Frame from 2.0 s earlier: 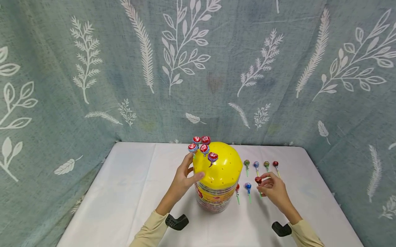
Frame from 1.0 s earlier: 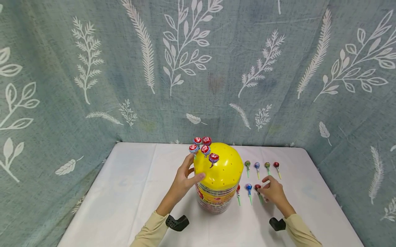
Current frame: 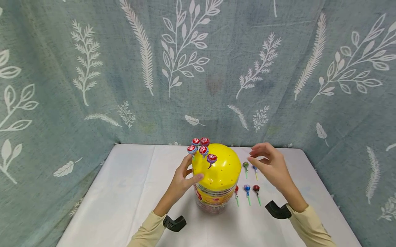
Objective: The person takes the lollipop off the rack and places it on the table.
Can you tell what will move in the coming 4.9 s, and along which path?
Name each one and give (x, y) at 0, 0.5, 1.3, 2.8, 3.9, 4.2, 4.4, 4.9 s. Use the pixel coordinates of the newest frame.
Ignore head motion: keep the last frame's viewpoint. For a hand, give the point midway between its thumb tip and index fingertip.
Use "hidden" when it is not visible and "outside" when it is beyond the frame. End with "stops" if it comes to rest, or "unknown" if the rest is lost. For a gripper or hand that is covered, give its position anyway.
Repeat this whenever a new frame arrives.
purple lollipop: (212, 159) (212, 159) (212, 159) (245, 153) (267, 166) (269, 172) (269, 176) (270, 184)
right hand: (243, 154) (225, 156) (203, 160) (236, 155) (259, 166) (260, 172) (260, 176) (262, 183)

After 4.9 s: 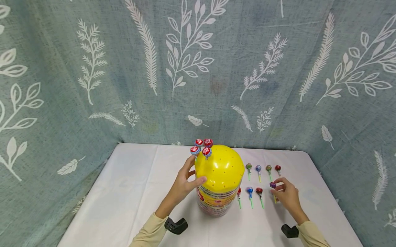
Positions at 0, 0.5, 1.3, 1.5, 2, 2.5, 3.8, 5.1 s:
blue lollipop with red top: (207, 152) (207, 152) (207, 152) (207, 152) (207, 152) (207, 152) (207, 152) (223, 148)
right hand: (265, 185) (264, 190) (264, 181) (263, 174) (254, 163) (240, 157) (199, 154) (215, 150)

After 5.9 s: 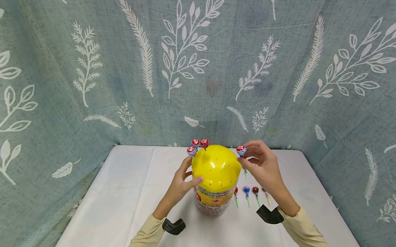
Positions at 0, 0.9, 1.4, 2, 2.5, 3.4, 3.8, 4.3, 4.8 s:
blue lollipop with red top: (241, 151) (265, 162) (270, 170) (273, 179) (275, 186) (276, 192) stops
right hand: (233, 153) (257, 164) (261, 172) (266, 179) (267, 187) (268, 183) (265, 171) (253, 159) (230, 147)

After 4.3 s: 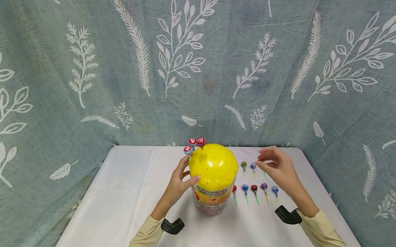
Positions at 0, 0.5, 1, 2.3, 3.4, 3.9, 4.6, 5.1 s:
pinkish-red lollipop with yellow stick: (201, 142) (201, 142) (201, 142) (227, 131) (270, 158) (278, 169) (284, 182) (280, 189)
right hand: (250, 158) (227, 146) (200, 142) (219, 133) (263, 160) (271, 170) (277, 181) (276, 190)

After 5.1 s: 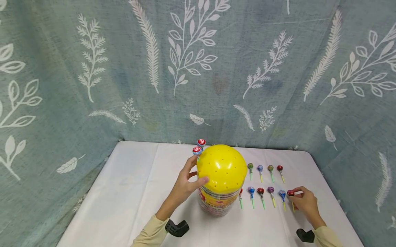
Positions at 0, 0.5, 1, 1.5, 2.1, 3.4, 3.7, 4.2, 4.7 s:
pale blue lollipop with red top: (202, 143) (202, 143) (202, 143) (202, 143) (202, 143) (202, 143) (202, 143) (202, 142) (208, 133)
right hand: (283, 194) (284, 193) (279, 174) (265, 161) (247, 153) (196, 142) (195, 143) (194, 143) (201, 134)

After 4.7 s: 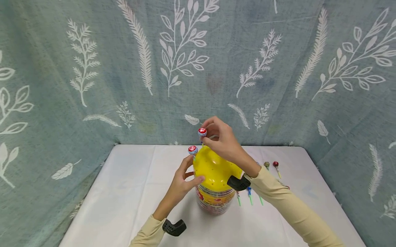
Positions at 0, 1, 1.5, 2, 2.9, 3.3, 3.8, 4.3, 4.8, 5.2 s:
pale blue lollipop with red top: (202, 132) (239, 136) (257, 143) (271, 150) (285, 157) (286, 158) (287, 165) (287, 170) stops
right hand: (195, 134) (232, 138) (250, 145) (264, 152) (278, 157) (280, 159) (281, 167) (283, 173) (282, 170) (276, 154)

